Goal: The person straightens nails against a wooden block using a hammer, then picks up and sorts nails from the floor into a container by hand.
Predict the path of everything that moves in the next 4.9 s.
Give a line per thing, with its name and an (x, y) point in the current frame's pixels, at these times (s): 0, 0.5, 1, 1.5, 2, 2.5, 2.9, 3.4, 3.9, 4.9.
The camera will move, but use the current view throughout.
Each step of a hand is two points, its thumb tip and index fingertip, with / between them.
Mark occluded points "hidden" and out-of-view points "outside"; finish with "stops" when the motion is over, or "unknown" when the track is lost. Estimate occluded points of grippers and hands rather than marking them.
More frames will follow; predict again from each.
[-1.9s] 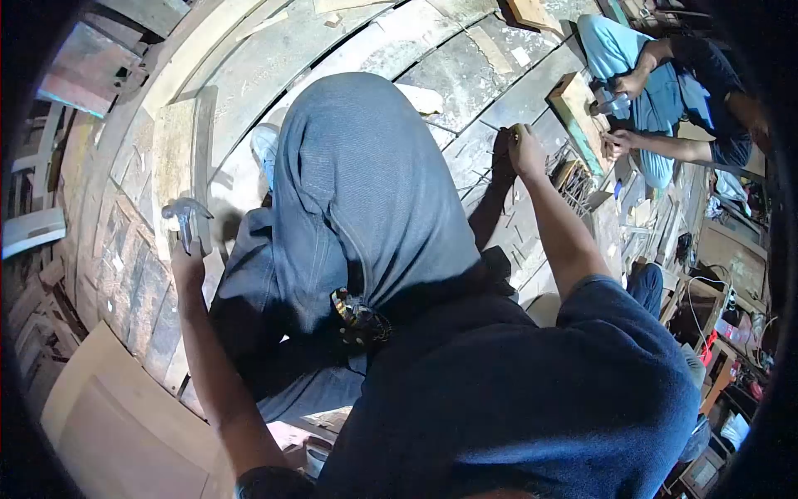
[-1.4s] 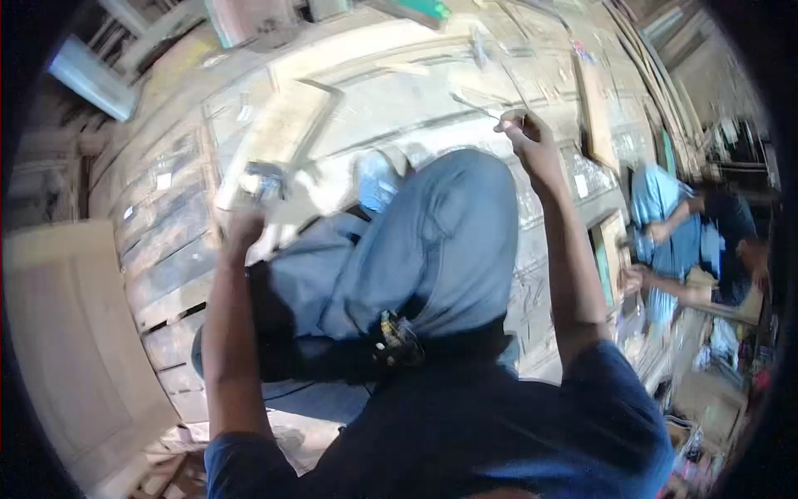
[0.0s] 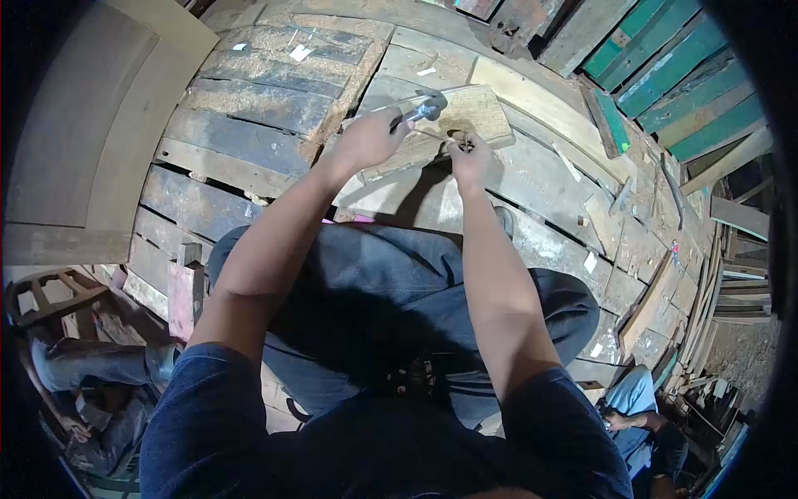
claw hammer: (409, 119) (413, 131) (404, 108) (373, 80) (396, 112) (400, 146) (404, 144) (387, 134) (378, 130) (372, 129)
pale wooden block: (436, 130) (436, 130) (434, 133) (432, 141) (436, 152) stops
small bunch of nails: (454, 142) (461, 142) (493, 130) (486, 156) (448, 159) (448, 158) (446, 154) (525, 158) hidden hidden
left hand: (409, 123)/(395, 124) (410, 138)/(397, 134) (408, 115)/(400, 114) (376, 86)/(371, 102) (399, 119)/(386, 121) (411, 150)/(398, 145) (411, 148)/(397, 144) (386, 143)/(371, 139) (386, 144)/(368, 135) (373, 133)/(358, 138)
right hand: (451, 145)/(455, 139) (451, 144)/(456, 139) (502, 129)/(506, 121) (499, 158)/(503, 155) (450, 160)/(450, 155) (443, 161)/(450, 163) (448, 163)/(452, 158) (525, 135)/(523, 139) (592, 424)/(590, 419) (528, 434)/(531, 442)

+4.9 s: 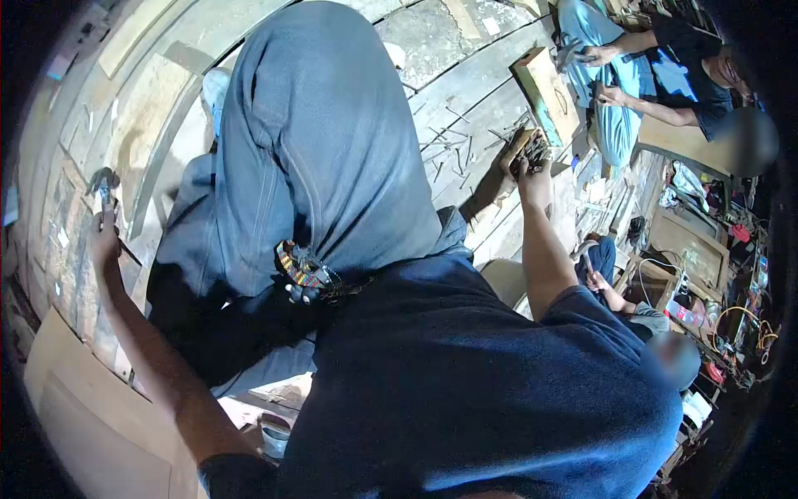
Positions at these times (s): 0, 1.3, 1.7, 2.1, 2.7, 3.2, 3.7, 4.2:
right hand: (526, 159)/(539, 162) (534, 144)/(539, 154) (524, 149)/(530, 157) (519, 152)/(526, 155) (518, 154)/(525, 160) (525, 148)/(531, 150) (532, 152)/(536, 159) (532, 142)/(539, 144)

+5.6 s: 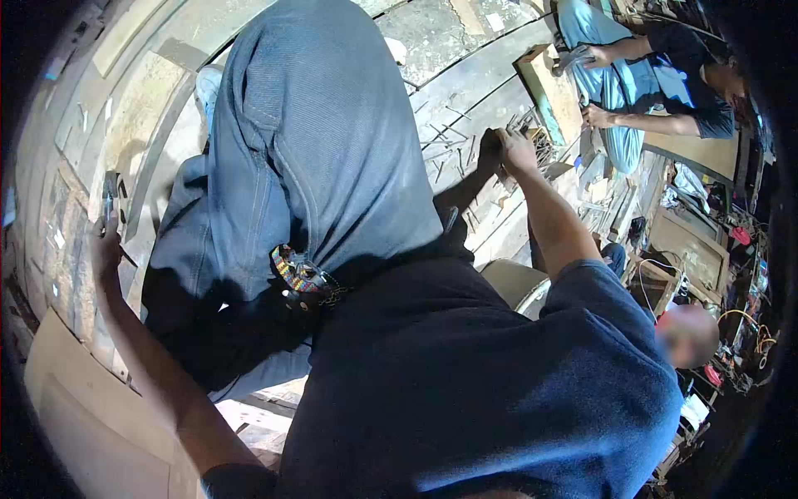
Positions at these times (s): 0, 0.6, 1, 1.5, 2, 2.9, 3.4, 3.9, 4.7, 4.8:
rusty nail: hidden (498, 138) (511, 123) (476, 107) (436, 43) (536, 114) hidden hidden hidden hidden
right hand: (505, 142)/(501, 131) (502, 154)/(495, 149) (509, 121)/(507, 116) (486, 82)/(487, 57) (503, 7)/outside (537, 110)/(548, 98) (542, 155)/(559, 151) (543, 151)/(559, 151) (552, 147)/(570, 146) (560, 152)/(576, 153)

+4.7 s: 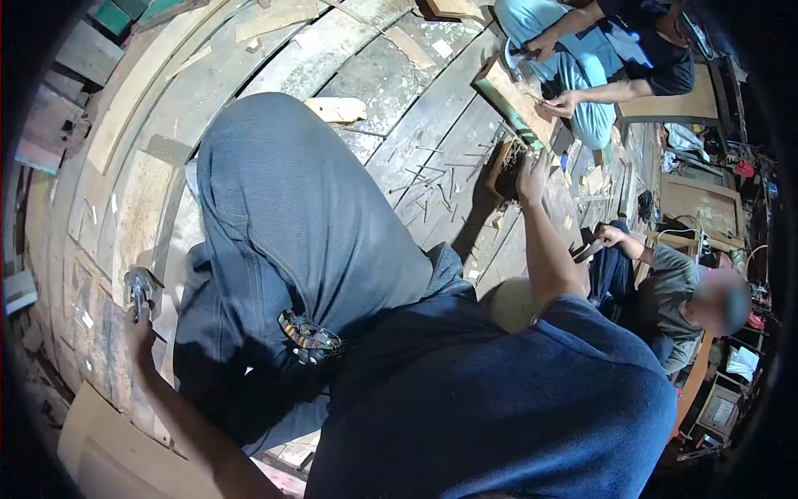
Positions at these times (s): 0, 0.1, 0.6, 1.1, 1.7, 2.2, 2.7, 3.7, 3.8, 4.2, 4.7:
right hand: (528, 155)/(546, 148) (535, 158)/(552, 153) (515, 167)/(537, 162) (503, 214)/(507, 190) (507, 203)/(509, 186) (502, 188)/(507, 170) (502, 183)/(501, 165) (475, 170)/(469, 161) (469, 172)/(464, 160) (416, 205)/(433, 166) (416, 205)/(416, 190)

